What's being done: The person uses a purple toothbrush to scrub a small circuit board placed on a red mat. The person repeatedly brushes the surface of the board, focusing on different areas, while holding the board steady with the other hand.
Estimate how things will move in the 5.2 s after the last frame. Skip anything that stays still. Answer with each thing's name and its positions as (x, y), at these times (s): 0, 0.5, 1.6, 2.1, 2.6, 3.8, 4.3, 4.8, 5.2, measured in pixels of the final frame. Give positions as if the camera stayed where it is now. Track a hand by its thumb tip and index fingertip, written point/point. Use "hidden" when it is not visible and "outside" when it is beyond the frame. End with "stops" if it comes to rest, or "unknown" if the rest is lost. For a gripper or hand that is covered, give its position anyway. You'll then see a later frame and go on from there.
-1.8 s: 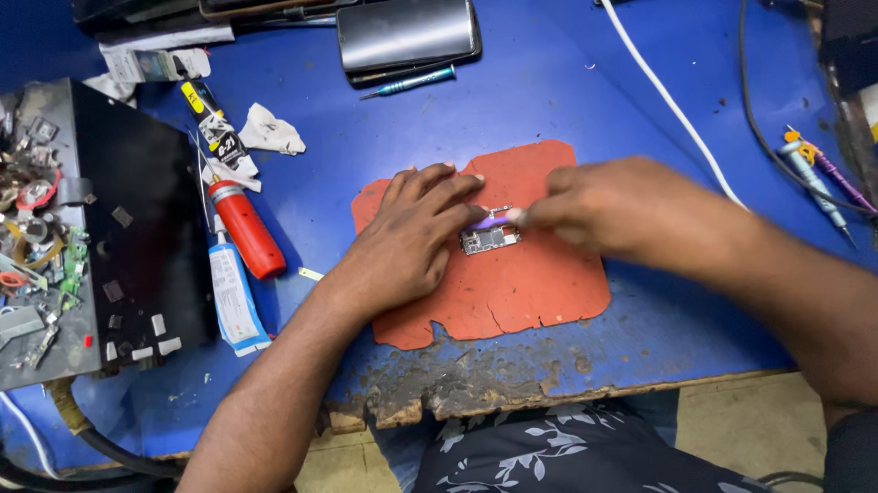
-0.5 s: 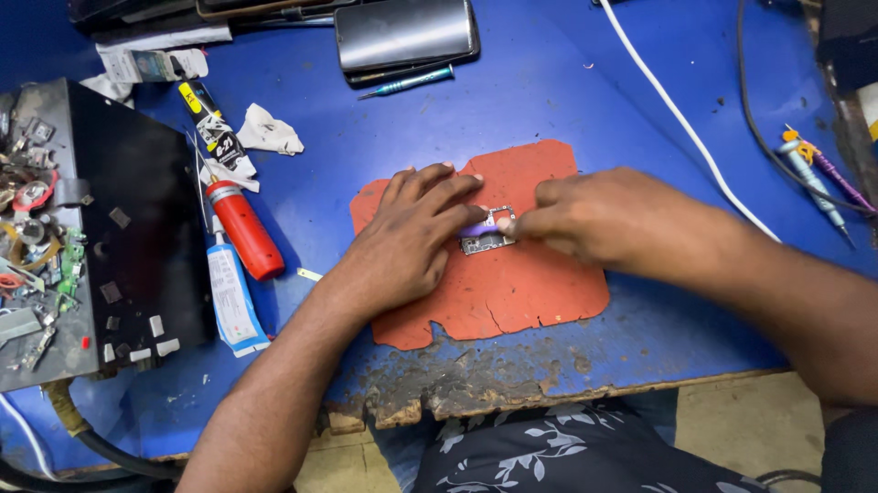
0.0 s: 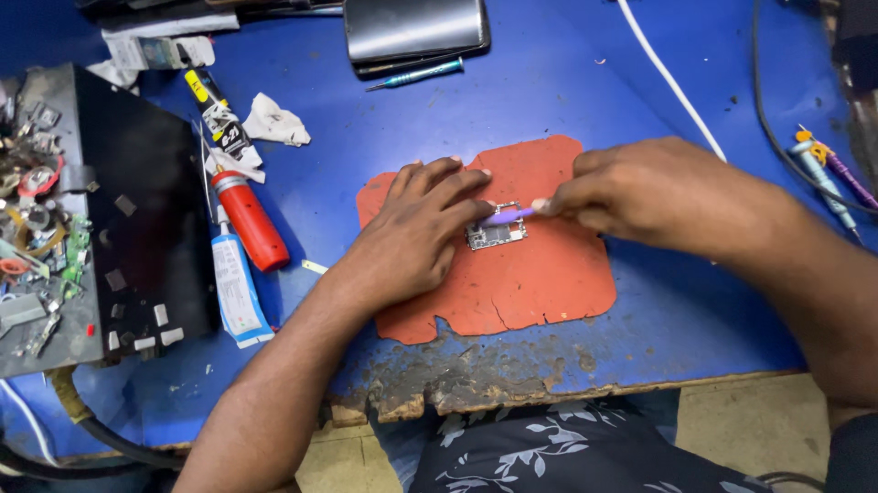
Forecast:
purple toothbrush: (516, 215) (493, 221) (511, 216) (498, 221) (513, 218) (497, 222) (513, 211) (500, 219) (518, 212)

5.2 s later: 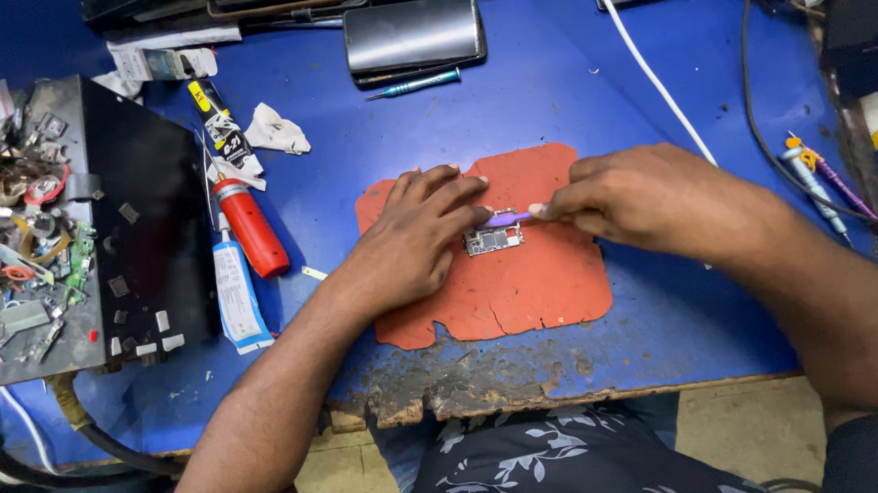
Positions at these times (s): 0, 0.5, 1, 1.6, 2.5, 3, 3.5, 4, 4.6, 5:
purple toothbrush: (514, 218) (491, 228) (511, 218) (515, 219) (510, 223) (492, 226) (519, 216) (491, 227) stops

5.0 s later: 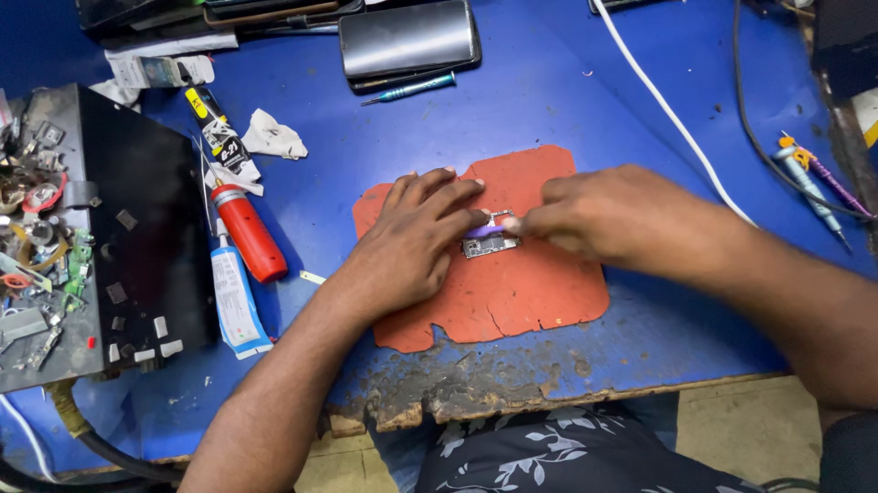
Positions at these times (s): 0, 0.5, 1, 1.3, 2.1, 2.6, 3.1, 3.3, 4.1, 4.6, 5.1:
purple toothbrush: (491, 230) (500, 224) (495, 227) (486, 229) (510, 221) (484, 234) (508, 220) (491, 229) (501, 222) (497, 230) (490, 228)

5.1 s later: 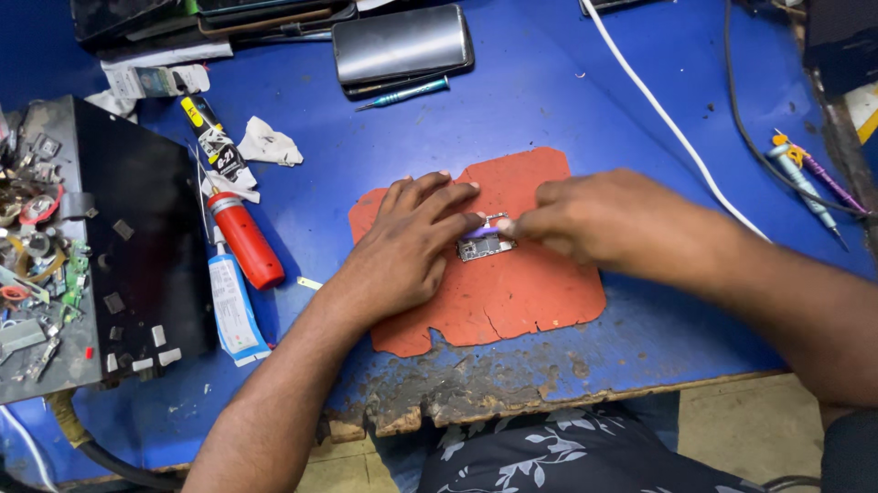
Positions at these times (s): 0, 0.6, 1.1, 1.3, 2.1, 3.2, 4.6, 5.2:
purple toothbrush: (486, 231) (494, 225) (496, 232) (482, 233) (507, 224) (481, 233) (505, 229) (502, 232)

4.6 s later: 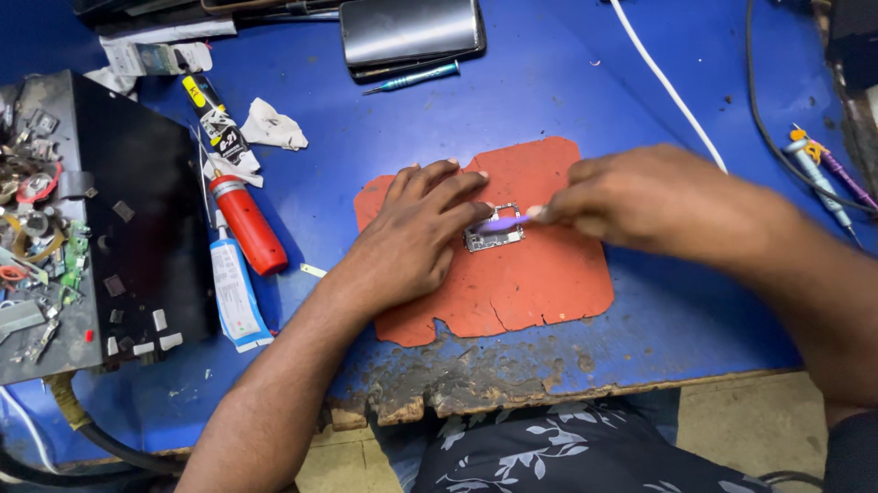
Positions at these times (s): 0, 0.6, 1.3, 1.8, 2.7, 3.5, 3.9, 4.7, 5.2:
purple toothbrush: (512, 222) (509, 226) (510, 217) (485, 235) (448, 195) (446, 221) (437, 220) (451, 221) (429, 206)
left hand: (444, 245)/(484, 212) (441, 246)/(484, 208) (442, 246)/(484, 209) (440, 246)/(483, 207) (421, 214)/(432, 198) (430, 216)/(423, 215) (424, 215)/(420, 214) (425, 219)/(428, 218) (417, 208)/(412, 207)
right hand: (564, 239)/(522, 220) (561, 246)/(530, 227) (558, 235)/(527, 217) (556, 249)/(511, 230) (533, 174)/(539, 154) (522, 189)/(513, 171) (475, 195)/(487, 179) (485, 192)/(487, 178) (484, 210)/(483, 199)

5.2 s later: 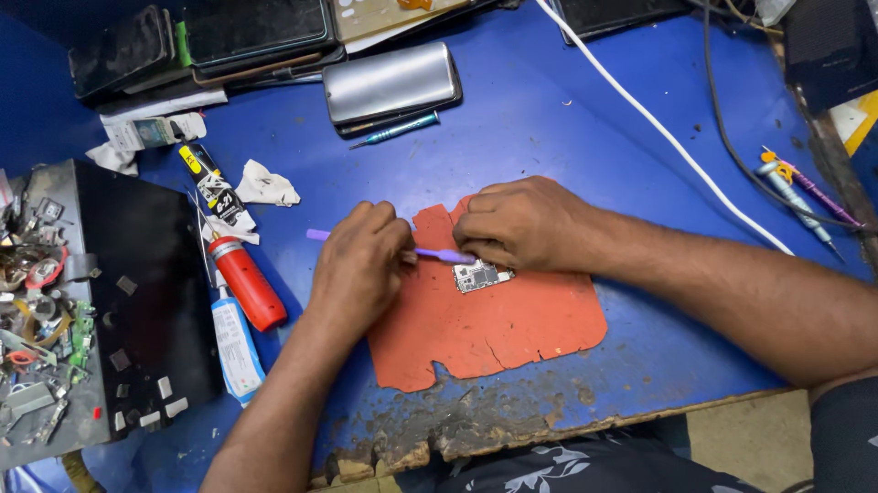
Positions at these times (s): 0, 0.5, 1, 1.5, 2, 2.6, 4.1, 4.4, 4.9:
purple toothbrush: (420, 252) (425, 254) (432, 265) (439, 272) (431, 271) (436, 280) (446, 282) (444, 282) (435, 278)
left hand: (408, 254)/(403, 255) (408, 253)/(409, 257) (421, 269)/(420, 264) (421, 269)/(416, 268) (409, 274)/(406, 274) (408, 279)/(410, 278) (416, 284)/(421, 279) (418, 285)/(422, 281) (423, 277)/(416, 274)

